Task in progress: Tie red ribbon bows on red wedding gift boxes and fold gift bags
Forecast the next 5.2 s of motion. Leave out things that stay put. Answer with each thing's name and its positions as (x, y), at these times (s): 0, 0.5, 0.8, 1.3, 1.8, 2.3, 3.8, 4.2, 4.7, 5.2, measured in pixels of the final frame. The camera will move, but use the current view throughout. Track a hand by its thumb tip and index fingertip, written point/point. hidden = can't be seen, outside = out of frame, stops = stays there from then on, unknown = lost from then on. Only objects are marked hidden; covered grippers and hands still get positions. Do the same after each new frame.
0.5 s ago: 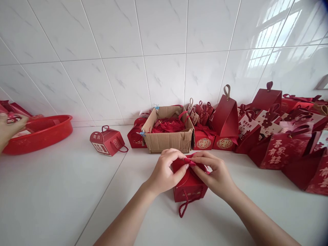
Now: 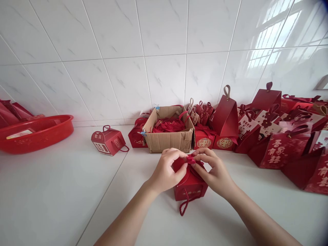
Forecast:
red gift box with ribbon bow: (190, 180) (190, 180) (190, 179) (189, 181) (187, 182) (187, 182) (186, 188) stops
left hand: (185, 163)/(188, 161) (184, 162)/(184, 160) (189, 165)/(187, 162) (183, 163)/(187, 164) (180, 165)/(182, 158) (180, 167)/(185, 160) (177, 167)/(184, 163) (175, 168)/(182, 164) (183, 165)/(184, 166) (192, 167)/(189, 172)
right hand: (193, 162)/(189, 164) (190, 163)/(188, 171) (191, 161)/(187, 166) (195, 161)/(190, 160) (199, 165)/(195, 167) (203, 158)/(196, 164) (191, 165)/(190, 167) (198, 165)/(186, 175) (198, 163)/(187, 171) (198, 159)/(195, 161)

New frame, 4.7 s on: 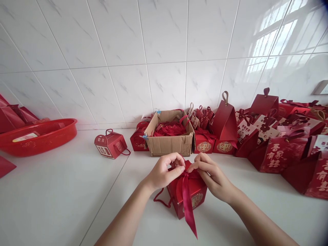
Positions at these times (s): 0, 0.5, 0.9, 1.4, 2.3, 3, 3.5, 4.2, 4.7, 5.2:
left hand: (184, 168)/(185, 169) (192, 170)/(189, 175) (191, 177)/(187, 177) (192, 171)/(185, 179) (191, 172)/(189, 177) (188, 169)/(189, 168) (186, 167)/(181, 165) (187, 171)/(183, 167) (191, 172)/(188, 175) (194, 181)/(191, 186)
right hand: (199, 166)/(188, 174) (198, 162)/(196, 164) (202, 159)/(202, 162) (200, 158)/(202, 161) (199, 156)/(206, 158) (191, 175)/(185, 176) (191, 174)/(189, 177) (192, 169)/(191, 171) (197, 159)/(205, 170) (197, 159)/(204, 170)

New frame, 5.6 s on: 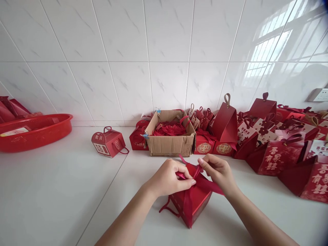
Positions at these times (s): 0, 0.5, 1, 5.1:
red gift box with ribbon bow: (191, 195) (184, 182) (183, 180) (209, 127)
left hand: (195, 180)/(193, 185) (185, 163)/(184, 168) (182, 160)/(180, 163) unknown
right hand: (199, 159)/(206, 170) (199, 161)/(205, 170) (188, 181)/(194, 169) (234, 113)/(230, 112)

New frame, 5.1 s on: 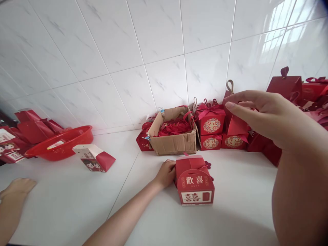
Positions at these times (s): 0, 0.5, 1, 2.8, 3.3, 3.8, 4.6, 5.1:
red arched gift box with rope handles: hidden (191, 183) (183, 184) (181, 178) (181, 178) (182, 180) (223, 162) (227, 157)
red and white cartoon couple gift bag: (94, 159) (94, 159) (94, 159) (93, 157) (96, 156) (116, 142) (115, 143) (139, 145)
right hand: (227, 106)/(226, 104) (199, 166)/(196, 174) (206, 179)/(206, 178) (202, 161)/(197, 161) (207, 154)/(196, 155) (178, 186)/(169, 161) (236, 140)/(223, 140) (176, 144)/(169, 142)

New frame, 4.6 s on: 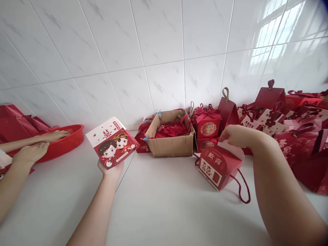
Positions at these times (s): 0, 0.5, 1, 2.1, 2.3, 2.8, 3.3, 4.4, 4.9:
red arched gift box with rope handles: (219, 164) (225, 158) stops
red and white cartoon couple gift bag: (112, 143) (138, 145) (164, 159) (170, 188) (172, 186) (171, 186) (172, 187) (160, 156) (160, 156)
short dark red handle strap: hidden hidden hidden hidden hidden (201, 156) (193, 150) (180, 165) (179, 165)
left hand: (104, 148)/(110, 138) (124, 149)/(133, 146) (155, 158)/(150, 144) (170, 163)/(170, 166) (169, 163)/(168, 165) (169, 163)/(169, 164) (169, 162)/(168, 165) (167, 178)/(165, 167) (168, 169)/(169, 172)
right hand: (231, 143)/(219, 142) (179, 144)/(171, 143) (162, 145)/(161, 147) (181, 159)/(183, 166) (191, 157)/(192, 153) (196, 154)/(198, 156) (199, 141)/(203, 150) (189, 151)/(192, 158) (191, 149)/(184, 155)

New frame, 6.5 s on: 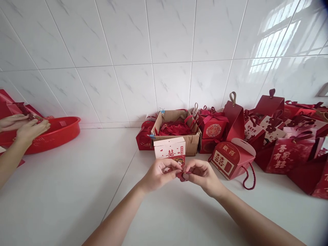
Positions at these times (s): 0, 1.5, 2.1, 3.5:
red and white cartoon couple gift bag: (171, 153) (176, 165) (181, 172) (179, 168)
short dark red handle strap: (181, 175) (191, 164) (189, 165) (182, 169)
left hand: (182, 172)/(183, 173) (166, 153)/(164, 154) (170, 160)/(177, 159) (181, 171)/(177, 170)
right hand: (185, 176)/(186, 174) (186, 165)/(186, 166) (185, 168)/(185, 168) (187, 172)/(188, 172)

